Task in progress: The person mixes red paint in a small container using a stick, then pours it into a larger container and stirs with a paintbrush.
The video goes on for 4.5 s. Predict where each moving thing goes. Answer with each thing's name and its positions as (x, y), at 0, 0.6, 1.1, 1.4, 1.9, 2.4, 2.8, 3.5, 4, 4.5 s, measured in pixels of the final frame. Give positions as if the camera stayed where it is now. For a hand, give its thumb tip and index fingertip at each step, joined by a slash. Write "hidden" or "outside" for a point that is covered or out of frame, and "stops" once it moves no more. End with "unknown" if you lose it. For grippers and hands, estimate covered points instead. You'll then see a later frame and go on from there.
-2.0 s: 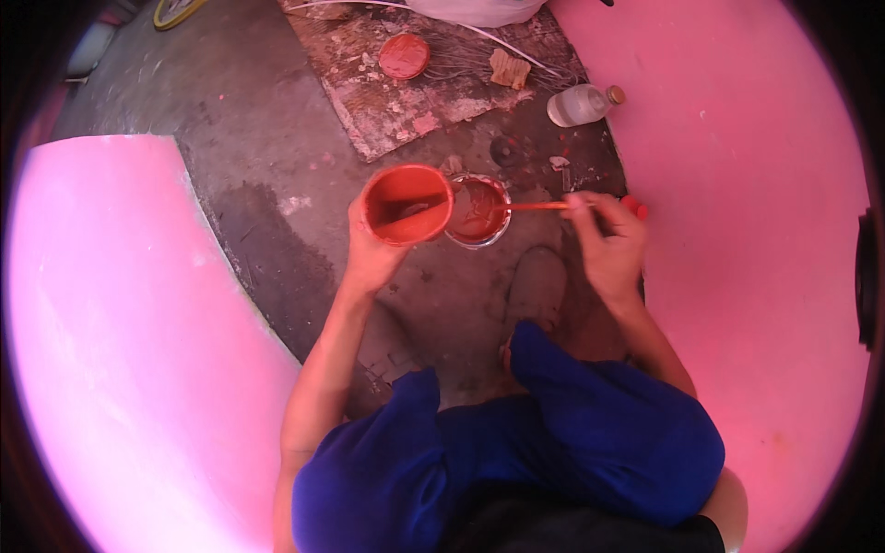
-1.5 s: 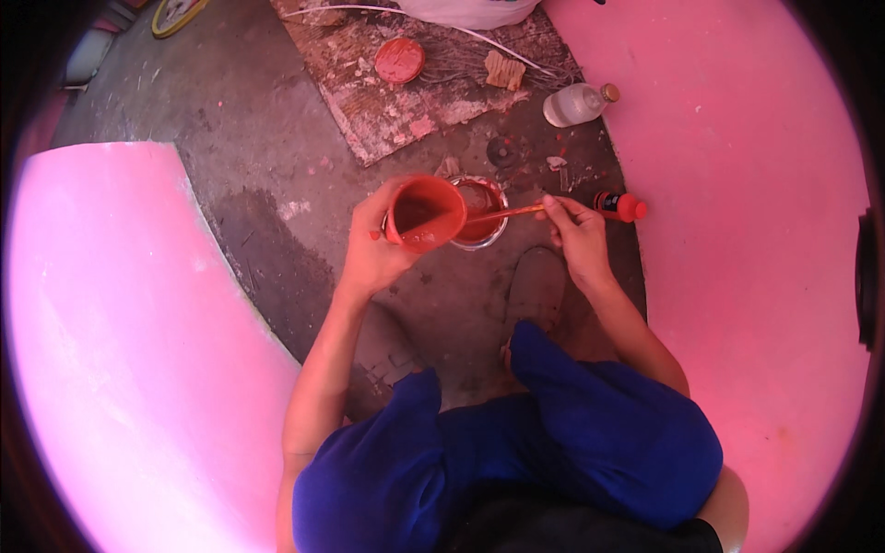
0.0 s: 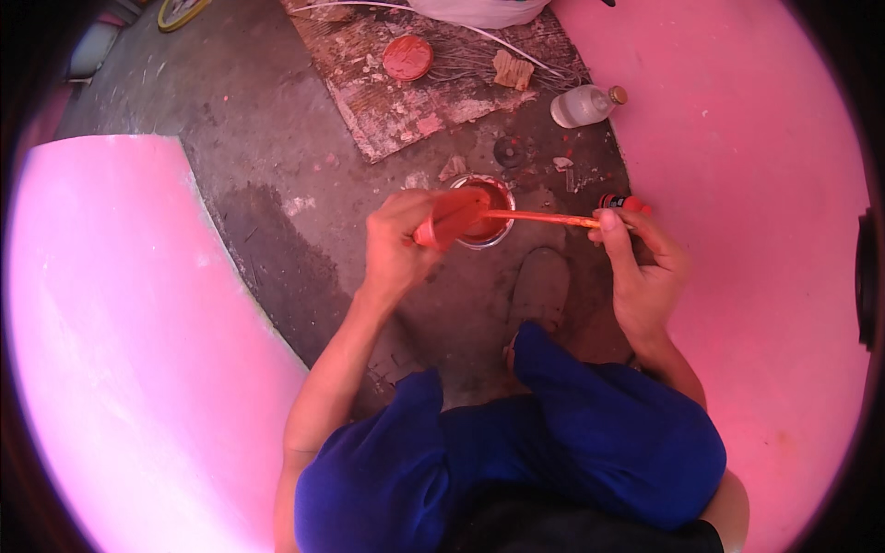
small red plastic cup: (449, 218) (393, 194) (424, 206) (446, 213) (473, 227) (465, 225) (431, 217) (399, 207) (439, 215) (438, 221)
thin paint-covered stirring stick: (539, 217) (510, 204) (525, 206) (532, 202) (518, 213) (538, 214) (564, 204) (502, 218) (526, 200) (534, 199)
left hand: (460, 225)/(459, 200) (414, 204)/(404, 161) (451, 225)/(433, 171) (460, 235)/(455, 188) (486, 237)/(486, 208) (483, 232)/(481, 207) (452, 225)/(438, 191) (448, 224)/(403, 175) (466, 239)/(438, 183) (461, 241)/(431, 184)
right hand: (602, 216)/(598, 210) (522, 216)/(522, 205) (578, 191)/(563, 198) (593, 187)/(576, 190) (538, 209)/(536, 203) (576, 213)/(574, 209) (633, 205)/(627, 201) (524, 209)/(520, 208) (586, 184)/(568, 187) (596, 193)/(587, 190)

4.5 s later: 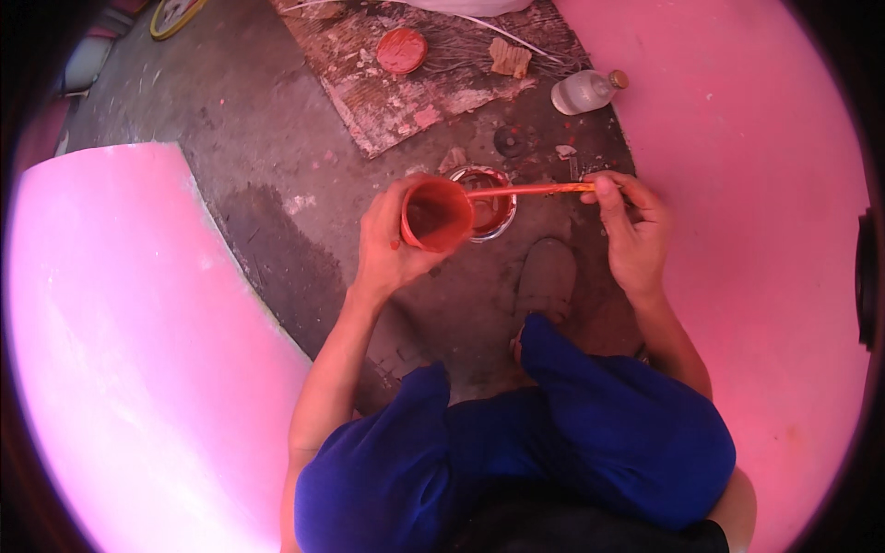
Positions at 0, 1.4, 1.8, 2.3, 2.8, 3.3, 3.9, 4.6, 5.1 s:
small red plastic cup: (437, 214) (441, 208) (449, 210) (442, 212) (421, 205) (398, 197) (444, 206) (438, 206) (458, 211)
thin paint-covered stirring stick: (534, 189) (503, 193) (512, 202) (542, 191) (547, 181) (500, 214) (501, 197) (517, 195) (519, 186)
left hand: (461, 234)/(428, 178) (461, 234)/(440, 171) (464, 232)/(445, 174) (461, 230)/(441, 177) (445, 225)/(413, 173) (429, 215)/(393, 165) (465, 234)/(445, 175) (463, 235)/(442, 173) (468, 236)/(451, 174)
right hand: (598, 182)/(588, 178) (559, 192)/(552, 181) (572, 178)/(563, 191) (601, 159)/(590, 182) (606, 167)/(596, 171) (514, 212)/(511, 202) (561, 183)/(542, 182) (576, 194)/(566, 181) (576, 159)/(569, 175)

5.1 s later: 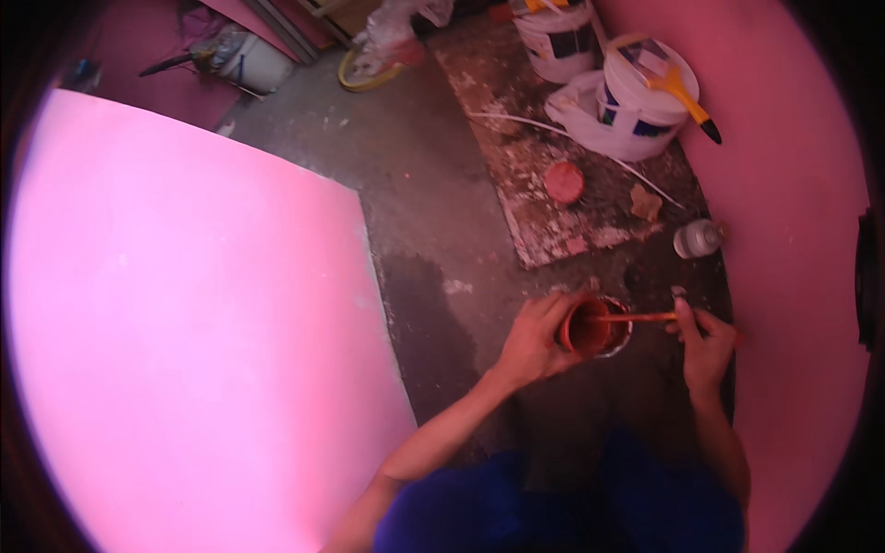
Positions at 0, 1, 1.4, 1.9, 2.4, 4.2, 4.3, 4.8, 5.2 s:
small red plastic cup: (589, 328) (587, 318) (559, 310) (546, 307) (565, 316) (579, 327) (577, 327) (579, 325) (564, 327)
thin paint-covered stirring stick: (637, 317) (614, 312) (648, 299) (614, 326) (637, 316) (619, 326) (616, 325) (622, 319) (641, 318)
left hand: (591, 349)/(591, 297) (591, 338)/(590, 285) (574, 331)/(565, 281) (560, 328)/(550, 282) (570, 338)/(571, 293) (592, 355)/(588, 304) (592, 354)/(587, 303) (587, 345)/(585, 298) (575, 343)/(571, 300)
right hand: (682, 301)/(675, 313) (649, 315)/(644, 303) (691, 302)/(683, 290) (624, 337)/(622, 327) (684, 302)/(668, 304) (658, 339)/(654, 322) (662, 338)/(658, 321) (666, 324)/(664, 309) (685, 314)/(685, 307)

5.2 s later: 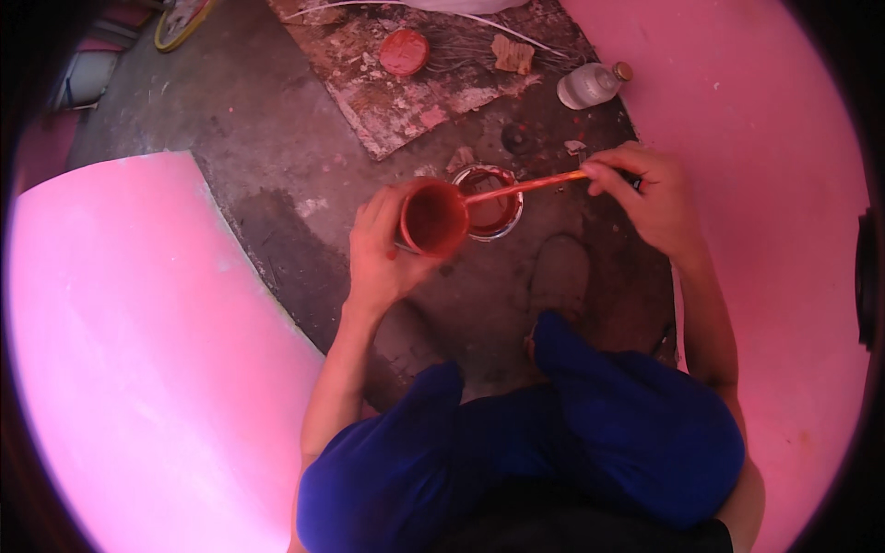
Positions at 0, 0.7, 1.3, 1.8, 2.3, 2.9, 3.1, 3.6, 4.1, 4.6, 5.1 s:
small red plastic cup: (433, 218) (407, 210) (463, 215) (430, 216) (412, 206) (456, 217) (427, 215) (417, 209) (469, 211) (425, 211) (426, 208)
thin paint-covered stirring stick: (528, 185) (504, 207) (495, 202) (548, 178) (511, 200) (523, 192) (542, 178) (513, 203) (503, 203) (532, 185) (533, 190)
left hand: (453, 233)/(430, 184) (425, 228)/(399, 179) (476, 238)/(458, 183) (453, 234)/(428, 186) (433, 226)/(408, 176) (472, 236)/(454, 182) (449, 234)/(423, 185) (441, 227)/(413, 179) (481, 236)/(466, 176) (449, 231)/(422, 181) (450, 229)/(424, 177)
right hand: (589, 171)/(586, 162) (515, 203)/(513, 193) (540, 190)/(527, 186) (609, 164)/(594, 157) (548, 180)/(539, 181) (574, 175)/(561, 170) (600, 161)/(584, 156) (549, 183)/(540, 186) (545, 191)/(532, 185) (578, 173)/(570, 165) (584, 167)/(569, 175)

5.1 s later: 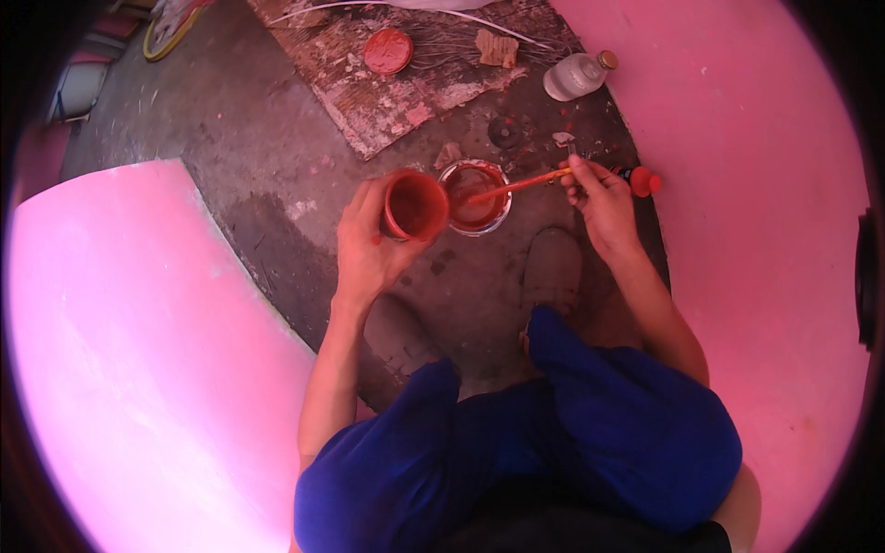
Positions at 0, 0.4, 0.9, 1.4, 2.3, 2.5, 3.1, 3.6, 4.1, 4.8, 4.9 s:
small red plastic cup: (413, 206) (460, 214) (458, 223) (449, 223) (407, 207) (423, 207) (436, 215) (441, 217) (433, 219) (431, 218) (444, 216)
thin paint-covered stirring stick: (521, 184) (491, 200) (518, 184) (496, 202) (506, 187) (519, 183) (483, 200) (492, 198) (505, 194) (499, 196) (488, 199)
left hand: (438, 226)/(410, 175) (475, 234)/(458, 179) (474, 241)/(455, 187) (476, 247)/(452, 188) (429, 224)/(403, 178) (445, 229)/(421, 179) (464, 238)/(434, 182) (459, 238)/(435, 184) (455, 237)/(431, 187) (453, 238)/(430, 184) (460, 236)/(437, 183)
right hand: (572, 158)/(558, 167) (520, 165)/(519, 176) (562, 138)/(561, 148) (547, 200)/(537, 183) (552, 167)/(540, 173) (576, 158)/(556, 166) (545, 205)/(536, 190) (561, 193)/(553, 178) (562, 176)/(570, 180) (557, 196)/(554, 178) (539, 202)/(536, 184)

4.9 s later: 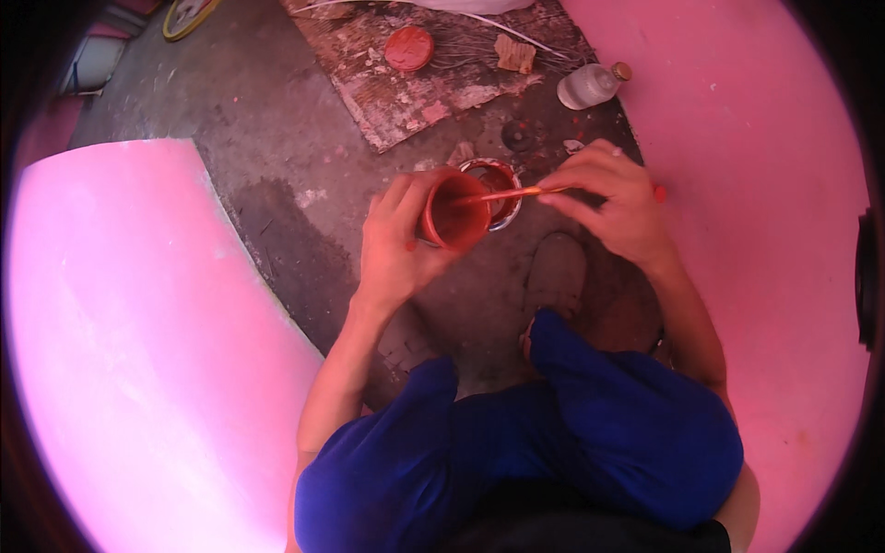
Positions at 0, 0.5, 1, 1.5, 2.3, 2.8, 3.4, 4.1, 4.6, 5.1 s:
small red plastic cup: (456, 210) (434, 211) (408, 200) (416, 204) (438, 208) (433, 210) (452, 216) (412, 212) (424, 208) (446, 213)
thin paint-covered stirring stick: (501, 195) (528, 185) (508, 189) (521, 189) (520, 192) (505, 200) (516, 197) (513, 187) (530, 186) (513, 191)
left hand: (470, 231)/(452, 176) (450, 232)/(431, 180) (427, 219)/(403, 171) (438, 222)/(409, 172) (459, 229)/(439, 180) (458, 233)/(436, 177) (467, 233)/(450, 180) (439, 234)/(412, 178) (441, 226)/(422, 177) (462, 232)/(446, 181)
right hand: (550, 201)/(548, 183) (586, 181)/(578, 164) (525, 202)/(521, 186) (571, 167)/(553, 177) (574, 182)/(558, 174) (572, 207)/(557, 189) (574, 194)/(566, 179) (533, 200)/(525, 186) (582, 169)/(562, 171) (572, 177)/(557, 176)

